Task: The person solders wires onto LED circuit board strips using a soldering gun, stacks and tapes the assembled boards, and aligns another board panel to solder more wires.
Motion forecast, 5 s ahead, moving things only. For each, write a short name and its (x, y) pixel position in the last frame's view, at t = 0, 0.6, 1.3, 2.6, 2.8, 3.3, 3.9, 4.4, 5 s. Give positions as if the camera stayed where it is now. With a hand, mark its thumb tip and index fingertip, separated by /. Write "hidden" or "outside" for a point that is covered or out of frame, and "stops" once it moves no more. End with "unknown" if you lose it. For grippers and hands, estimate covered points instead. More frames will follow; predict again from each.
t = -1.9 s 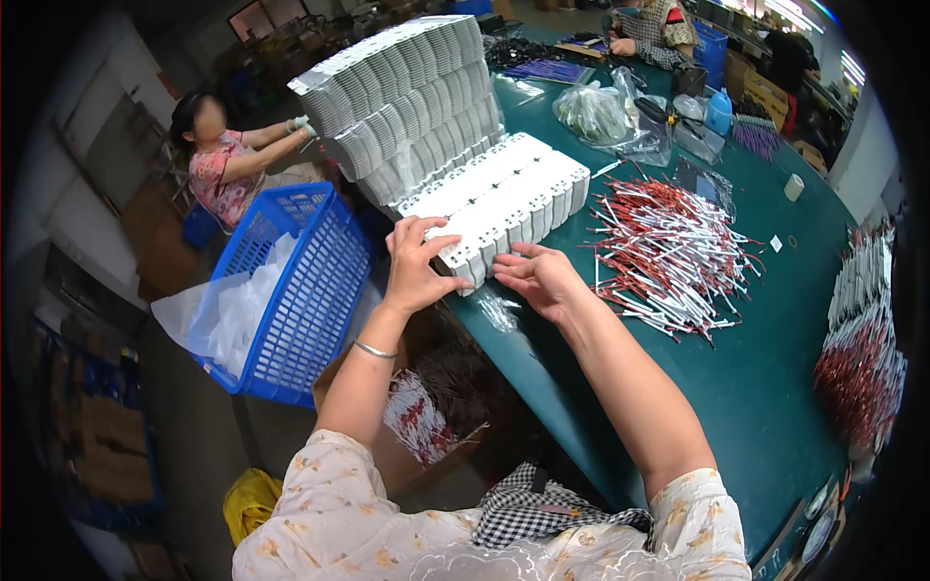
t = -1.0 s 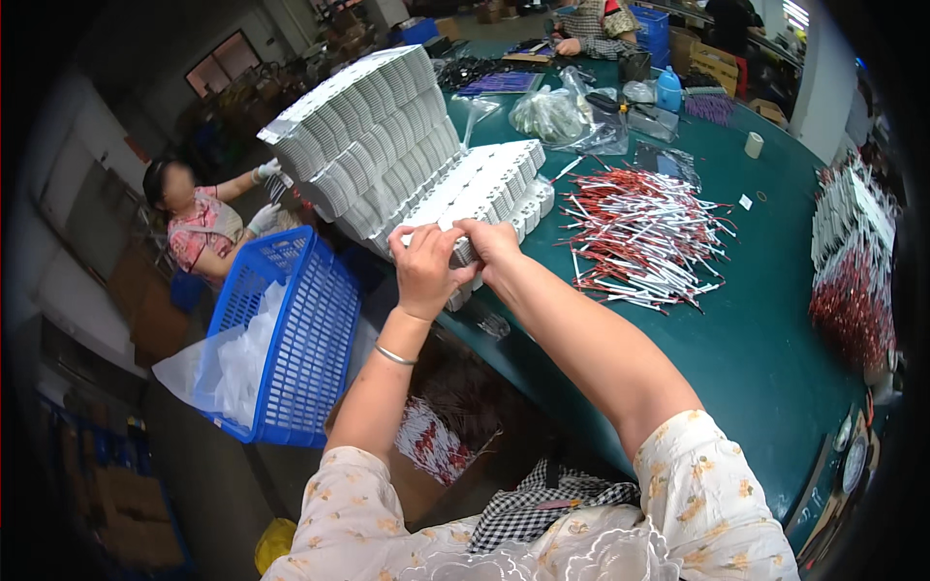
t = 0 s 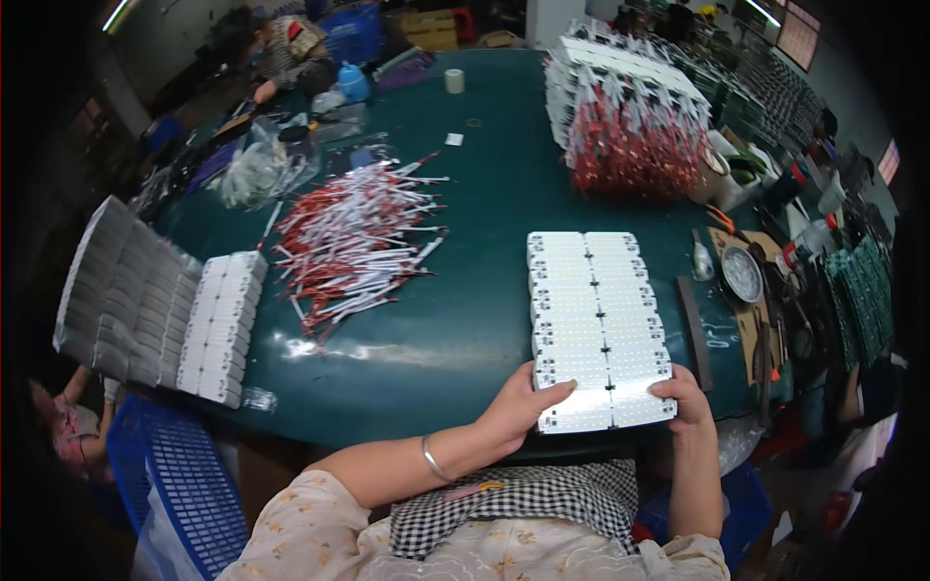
stack of white LED circuit board panels: (599, 327) (601, 326) (597, 315) (600, 312) (598, 313) (596, 307) (603, 318) stops
left hand: (573, 384)/(566, 364) (514, 342)/(494, 344) (544, 375)/(547, 318) (540, 371)/(553, 328) (535, 363)/(552, 328) (542, 360)/(560, 329) (543, 360)/(559, 333) (545, 359)/(558, 334) (543, 362)/(550, 317)
right hand: (651, 390)/(636, 361) (586, 374)/(602, 323) (552, 389)/(568, 327) (554, 378)/(567, 327) (565, 372)/(570, 327) (577, 359)/(578, 319) (568, 289)/(567, 232) (572, 290)/(572, 235) (546, 274)/(554, 235)

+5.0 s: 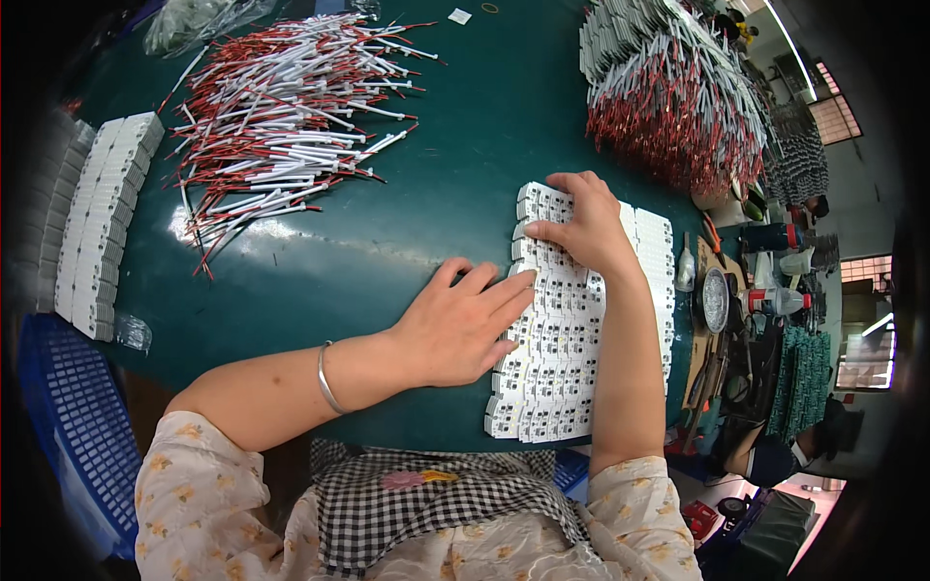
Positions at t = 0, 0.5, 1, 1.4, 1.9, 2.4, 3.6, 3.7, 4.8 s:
stack of white LED circuit board panels: (584, 312) (576, 309) (569, 315) (565, 317) (564, 319) (570, 319) (584, 321) stops
right hand: (530, 228)/(553, 182) (530, 215)/(557, 172) (522, 257)/(544, 182) (527, 255)/(550, 182) unknown

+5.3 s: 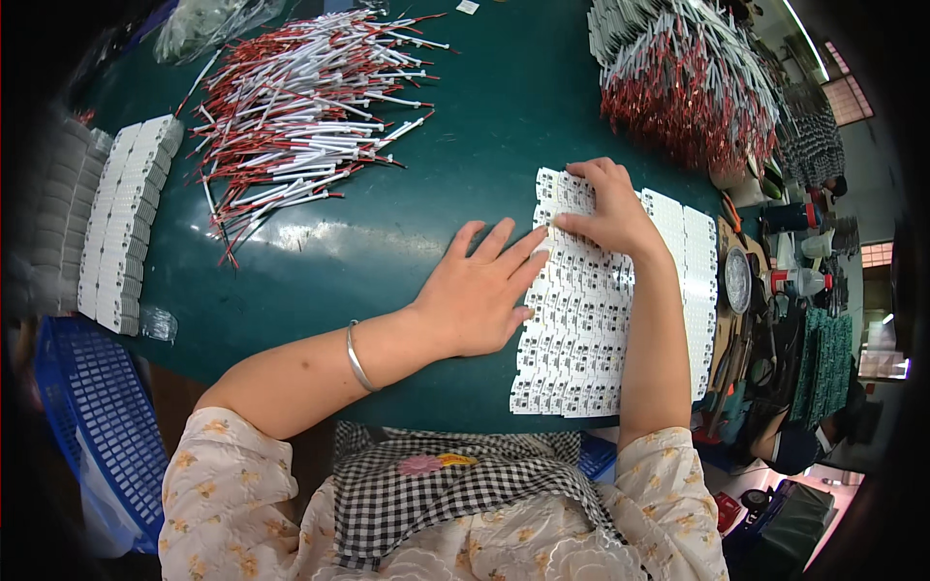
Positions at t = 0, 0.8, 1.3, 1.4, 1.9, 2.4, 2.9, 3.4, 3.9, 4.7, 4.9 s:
stack of white LED circuit board panels: (610, 298) (626, 305) (636, 305) (637, 306) (640, 312) (637, 309) (632, 302) (629, 304) (637, 307) (618, 300) (624, 309)
dark flat metal bar: (710, 389) (710, 389) (710, 389) (710, 389) (710, 389) (710, 389) (710, 389) (710, 389) (723, 380) (705, 330) (678, 296)
left hand: (523, 312)/(544, 265) (527, 328)/(541, 254) (520, 331)/(541, 255) (520, 331)/(540, 254) (618, 203)/(630, 173) (629, 222)/(640, 187) (573, 210)/(587, 179) (558, 223)/(587, 180) (578, 229)/(602, 180) (626, 231)/(631, 193) (623, 227)/(632, 195)
right hand: (562, 222)/(574, 170) (551, 224)/(566, 177) (541, 221)/(561, 176) (544, 219)/(567, 172) (612, 424)/(654, 365) (609, 417)/(642, 385) (613, 420)/(640, 384) (619, 416)/(641, 384) (711, 401)/(727, 391) (697, 364)/(707, 367) (668, 323)/(680, 332)

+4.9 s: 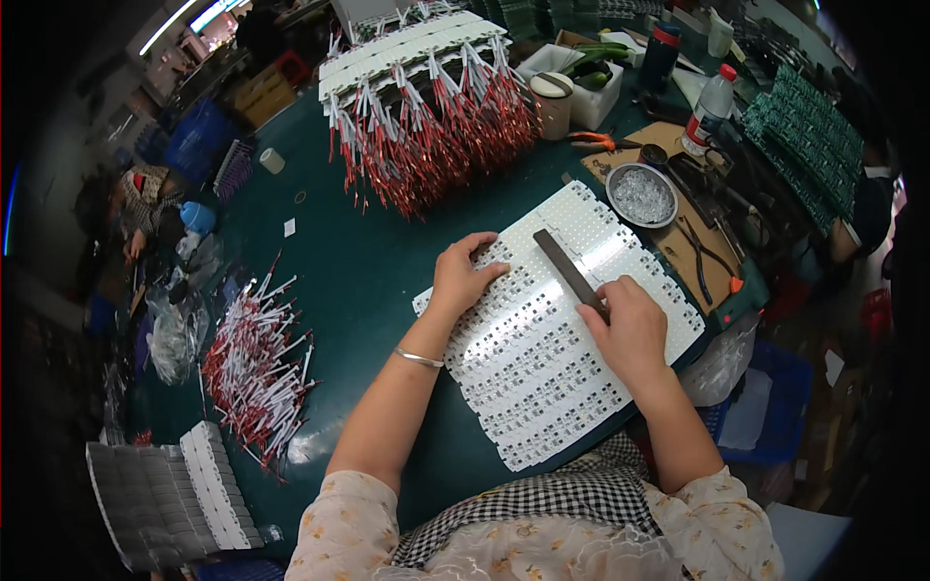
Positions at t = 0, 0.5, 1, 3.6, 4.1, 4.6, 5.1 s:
dark flat metal bar: (575, 283) (557, 288) (571, 304) stops
green soldering gun: (744, 290) (744, 290) (744, 290) hidden hidden (677, 267) (678, 263)
left hand: (503, 269)/(490, 237) (495, 267)/(485, 235) (482, 272)/(476, 242) (260, 452)/(259, 460) (242, 466)/(238, 464) (224, 391)/(222, 395) (188, 416)/(189, 421)
right hand: (586, 312)/(605, 307) (564, 327)/(582, 319) (632, 298)/(653, 284) unknown

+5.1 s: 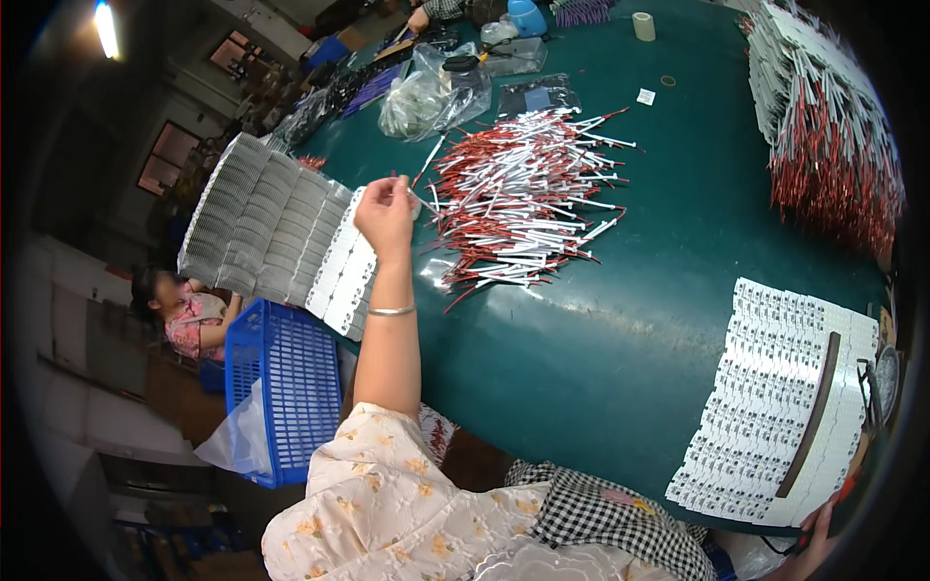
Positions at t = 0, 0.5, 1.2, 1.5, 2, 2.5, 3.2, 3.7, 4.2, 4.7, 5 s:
green soldering gun: (850, 468) (851, 474) hidden hidden hidden hidden (858, 401) (865, 436) (833, 449) (843, 439) (827, 424)
bunch of red and white wires: hidden hidden (502, 215) (483, 206) (581, 286) (647, 291) (733, 383) (710, 347) (686, 292) (710, 324) (728, 381)
left hand: (404, 177)/(401, 183) (479, 253)/(468, 219) (516, 246)/(523, 221) (485, 225)/(490, 204) (601, 277)/(598, 259) (673, 297)/(678, 287) (756, 389)/(763, 377) (726, 315)/(733, 327) (716, 300)/(714, 277) (733, 342)/(735, 325) (746, 425)/(743, 409)

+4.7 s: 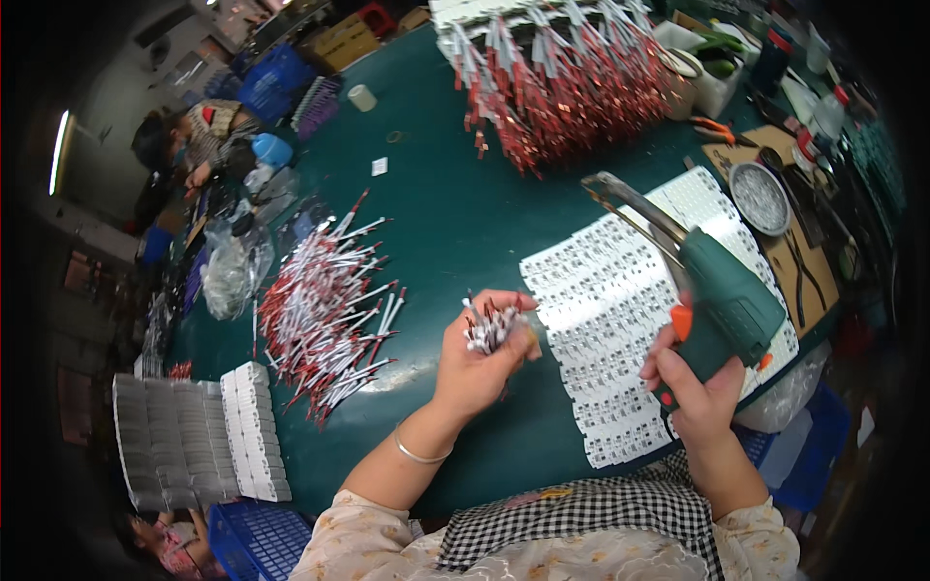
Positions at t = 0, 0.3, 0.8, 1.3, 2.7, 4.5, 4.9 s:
green soldering gun: (724, 299) (685, 309) (674, 318) (725, 277) (662, 294) (666, 338) (700, 299)
bunch of red and white wires: (494, 328) (539, 361) (555, 410) (506, 318) stops
left hand: (527, 326)/(521, 310) (591, 379)/(577, 368) (578, 397)/(595, 375) (507, 311)/(524, 287) (517, 306)/(521, 279) (507, 302)/(521, 285) (508, 303)/(522, 285)
right hand: (664, 350)/(681, 292) (622, 372)/(641, 306) (611, 375)/(620, 351) (692, 339)/(697, 299) (618, 345)/(639, 326) (623, 396)/(633, 370) (647, 352)/(669, 324)

